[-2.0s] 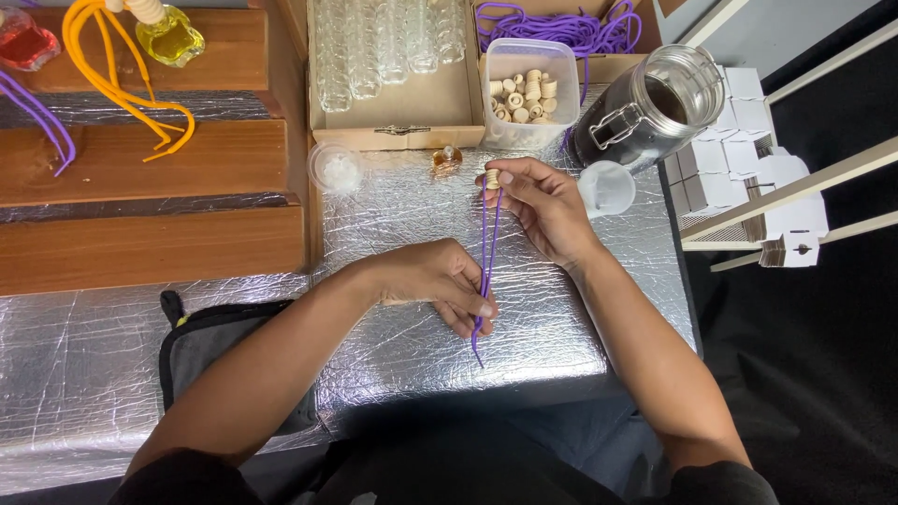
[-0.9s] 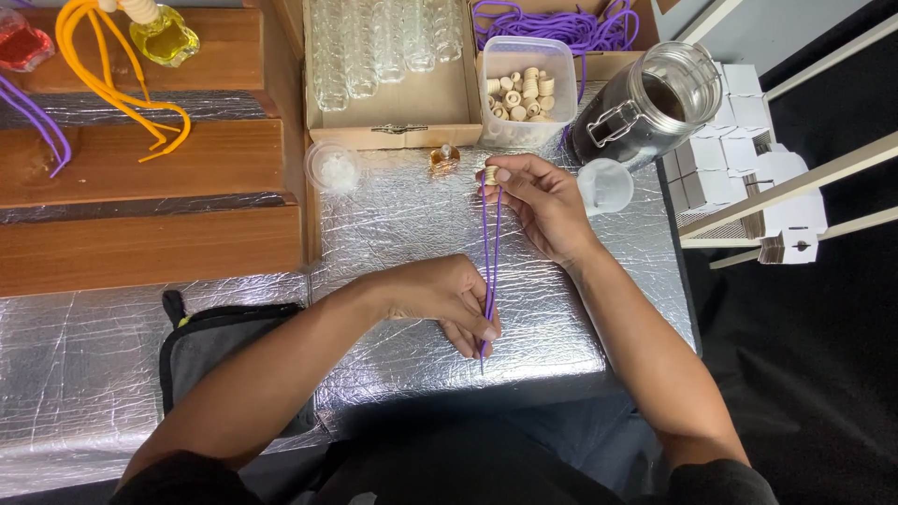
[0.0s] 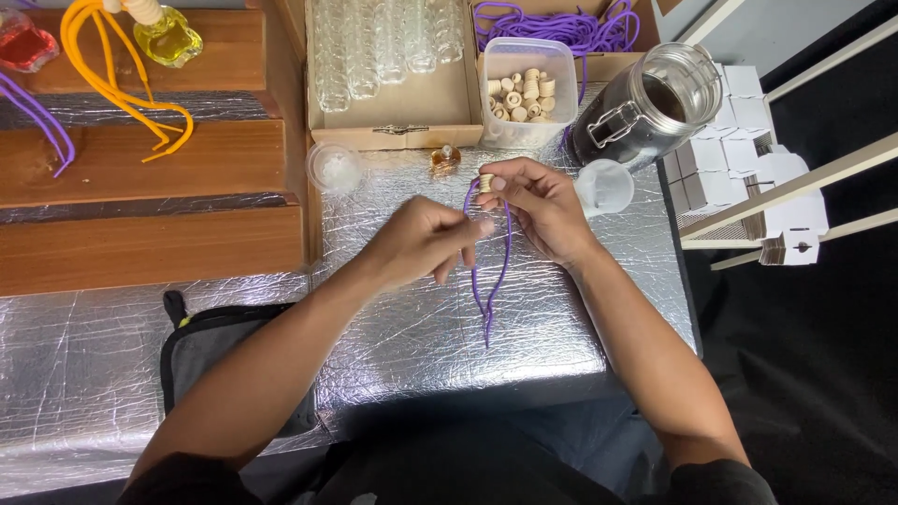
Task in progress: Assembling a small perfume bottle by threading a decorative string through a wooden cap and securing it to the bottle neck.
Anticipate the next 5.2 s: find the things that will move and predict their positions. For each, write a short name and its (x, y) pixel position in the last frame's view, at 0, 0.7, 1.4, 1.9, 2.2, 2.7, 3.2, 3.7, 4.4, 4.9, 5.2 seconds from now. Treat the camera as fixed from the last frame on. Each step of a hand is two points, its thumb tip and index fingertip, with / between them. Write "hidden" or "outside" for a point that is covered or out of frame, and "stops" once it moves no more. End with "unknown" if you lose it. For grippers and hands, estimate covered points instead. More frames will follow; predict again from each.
small wooden cap: (485, 182) (476, 195) (479, 192) (480, 191) (476, 207) (484, 190) (491, 179) (489, 178) (489, 177) (486, 181) (481, 191)
purple string: (474, 274) (465, 266) (465, 265) (465, 261) (458, 266) (469, 265) (490, 254) (491, 268) (492, 265) (490, 252) (458, 264)
left hand: (486, 227)/(474, 266) (461, 203)/(471, 191) (461, 206)/(472, 189) (459, 196)/(469, 184) (454, 176)/(470, 172) (467, 195)/(496, 194) (495, 262)/(506, 272) (501, 314)/(500, 325) (495, 325)/(501, 322) (500, 295)/(471, 336) (454, 186)/(462, 191)
right hand: (495, 183)/(483, 166) (481, 198)/(471, 180) (483, 194)/(475, 176) (484, 194)/(476, 176) (478, 210)/(471, 189) (493, 191)/(485, 171) (497, 180)/(492, 165) (497, 178)/(491, 163) (496, 178)/(491, 163) (495, 181)/(488, 166) (488, 190)/(480, 174)

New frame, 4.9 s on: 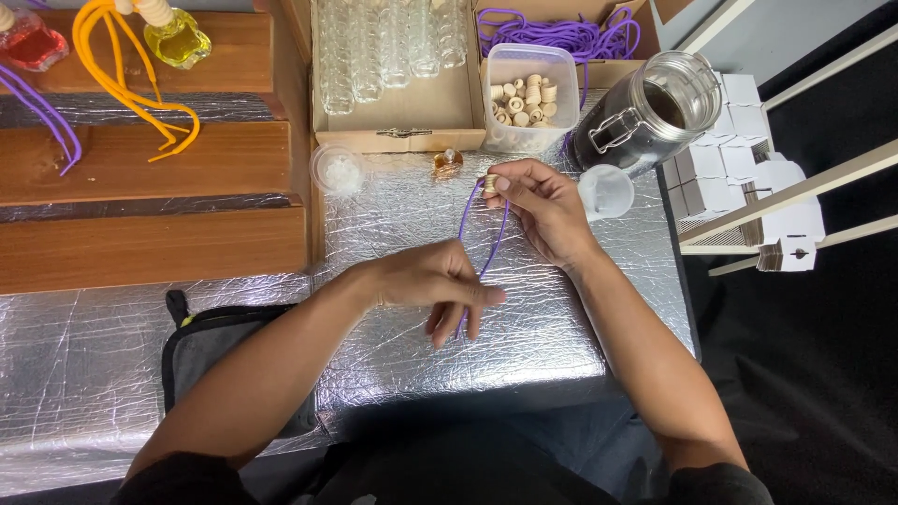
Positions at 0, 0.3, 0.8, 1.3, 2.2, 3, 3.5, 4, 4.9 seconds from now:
small wooden cap: (490, 184) (485, 193) (481, 198) (480, 198) (483, 197) (484, 196) (478, 215) (483, 202) (489, 187)
purple string: (492, 254) (461, 266) (458, 270) (458, 271) (458, 271) (458, 271) (452, 278) (461, 276) (484, 271)
left hand: (503, 297)/(474, 337) (458, 188)/(466, 194) (468, 205)/(471, 193) (465, 205)/(472, 192) (465, 207)/(475, 191) (466, 210)/(475, 192) (470, 184)/(488, 194) (475, 201)/(494, 200) (499, 296)/(497, 303)
right hand: (499, 184)/(492, 169) (491, 193)/(484, 177) (486, 198)/(478, 179) (486, 198)/(480, 179) (486, 196)/(481, 179) (488, 196)/(482, 179) (480, 220)/(476, 196) (490, 206)/(485, 187) (498, 187)/(491, 173)

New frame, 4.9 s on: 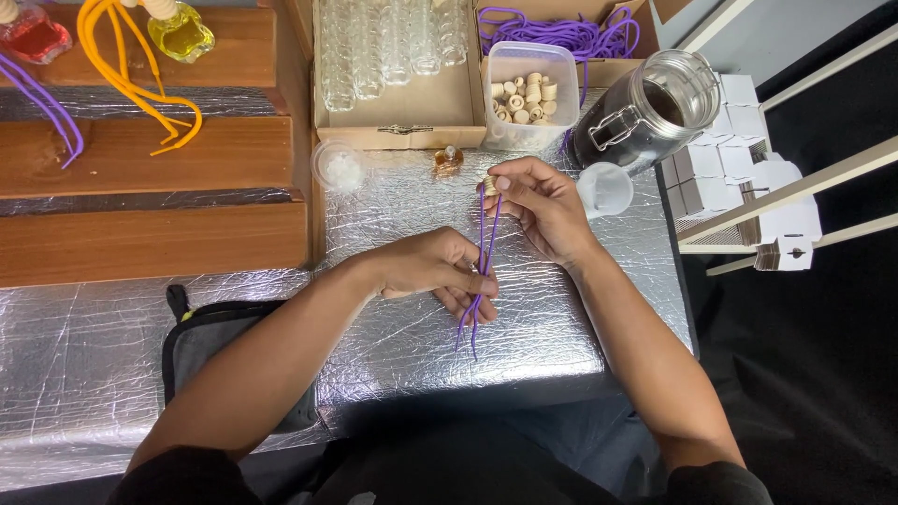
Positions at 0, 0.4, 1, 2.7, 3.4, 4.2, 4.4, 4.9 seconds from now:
purple string: (484, 267) (486, 266) (494, 266) (491, 267) (492, 264) (492, 263) (492, 263) (499, 257)
left hand: (499, 291)/(497, 298) (501, 295)/(497, 303) (509, 305)/(508, 311) (506, 313)/(504, 311) (503, 330)/(498, 324) (504, 331)/(498, 325) (504, 328)/(497, 324) (499, 252)/(457, 305)

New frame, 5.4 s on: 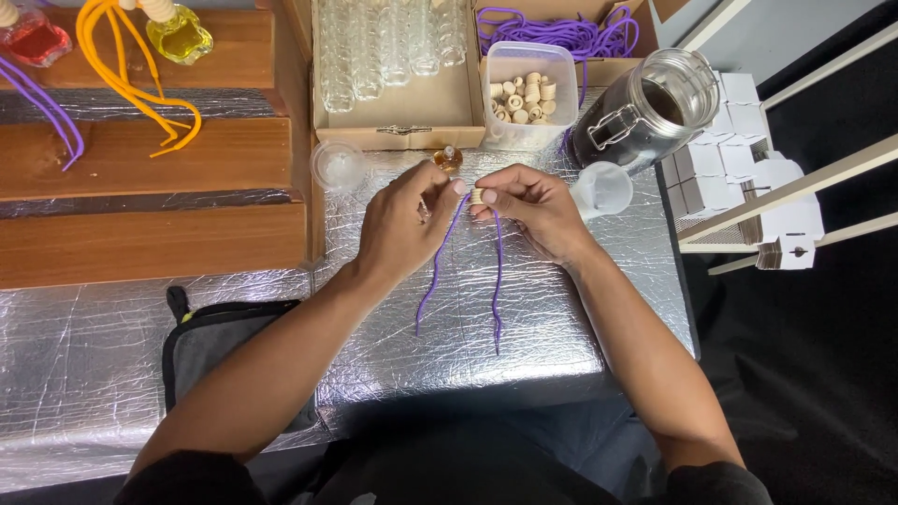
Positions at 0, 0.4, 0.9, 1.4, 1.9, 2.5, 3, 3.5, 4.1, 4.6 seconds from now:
small wooden cap: (477, 195) (478, 193) (478, 192) (478, 191) (478, 191) (479, 191) (480, 191) (483, 198) (491, 180) (491, 179)
purple string: (438, 257) (437, 263) (437, 261) (437, 261) (437, 261) (437, 261) (434, 266) (442, 262) (491, 255) (488, 265)
left hand: (463, 187)/(449, 198) (465, 199)/(468, 188) (463, 198)/(472, 190) (463, 200)/(474, 190) (462, 201)/(473, 191) (463, 202)/(476, 191) (463, 194)/(471, 187) (464, 178)/(495, 207) (496, 248)/(507, 263) (497, 310)/(500, 311)
right hand: (484, 195)/(479, 179) (484, 194)/(480, 179) (484, 194)/(480, 179) (483, 193)/(481, 179) (484, 191)/(481, 178) (484, 192)/(480, 177) (485, 193)/(481, 176) (490, 197)/(485, 180) (498, 180)/(493, 167) (499, 177)/(493, 166)

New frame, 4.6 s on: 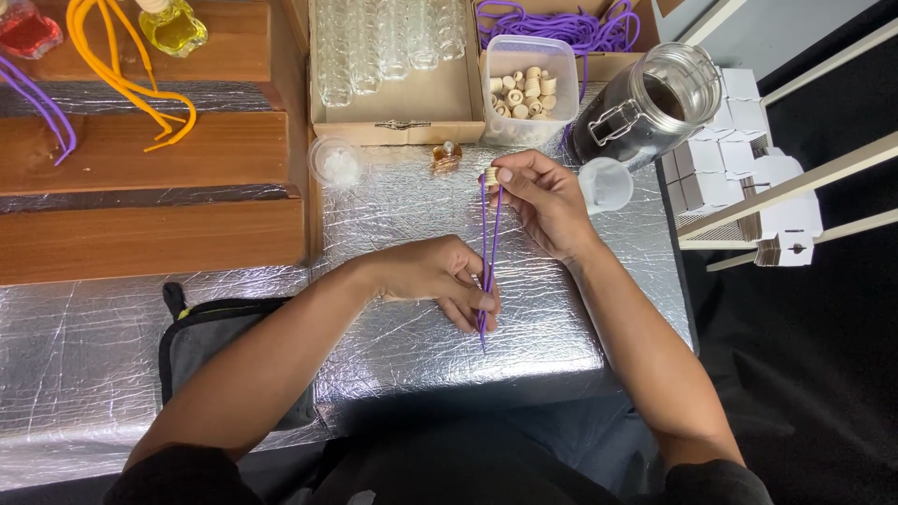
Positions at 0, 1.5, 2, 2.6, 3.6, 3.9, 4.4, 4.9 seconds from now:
purple string: (488, 262) (491, 262) (492, 262) (472, 257) stops
left hand: (497, 307)/(500, 309) (502, 344)/(492, 335) (506, 339)/(489, 338) (463, 182)/(461, 188) (466, 196)/(474, 184) stops
right hand: (499, 174)/(493, 162) (498, 172)/(495, 160) (498, 171)/(496, 160) (493, 177)/(490, 166) (484, 186)/(483, 172) stops

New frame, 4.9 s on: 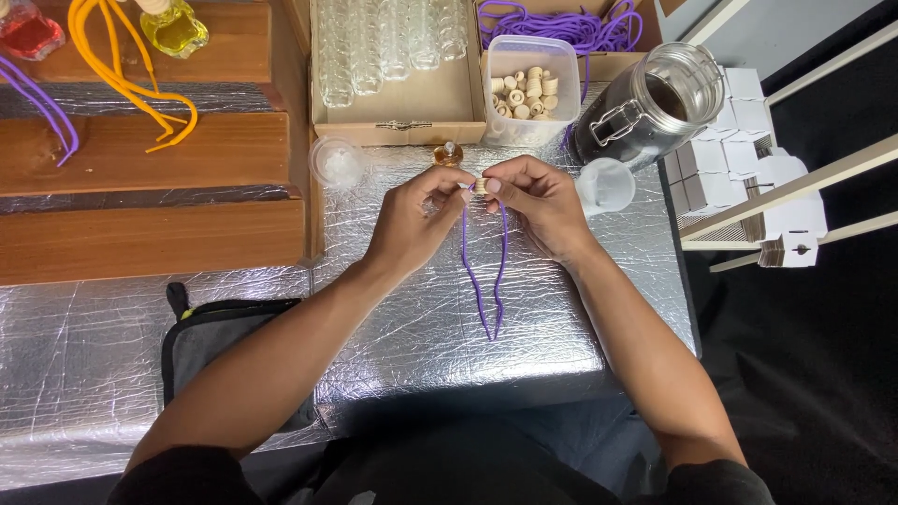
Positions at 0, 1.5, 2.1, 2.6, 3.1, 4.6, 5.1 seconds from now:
small wooden cap: (481, 185) (488, 179) (489, 177) (488, 176) (468, 201) (466, 170) (466, 170)
purple string: (466, 261) (488, 267) (491, 264) (491, 263) (486, 269) (434, 185) (474, 205)
left hand: (464, 196)/(474, 183) (499, 305)/(502, 304) (494, 336)/(495, 327) (495, 336)/(494, 328) (494, 329)/(494, 323) (467, 200)/(483, 207) (470, 197)/(471, 240)
right hand: (487, 185)/(485, 170) (496, 177)/(493, 164) (497, 175)/(495, 163) (495, 175)/(494, 163) (467, 205)/(463, 192) (474, 222)/(472, 214) (486, 207)/(487, 198)

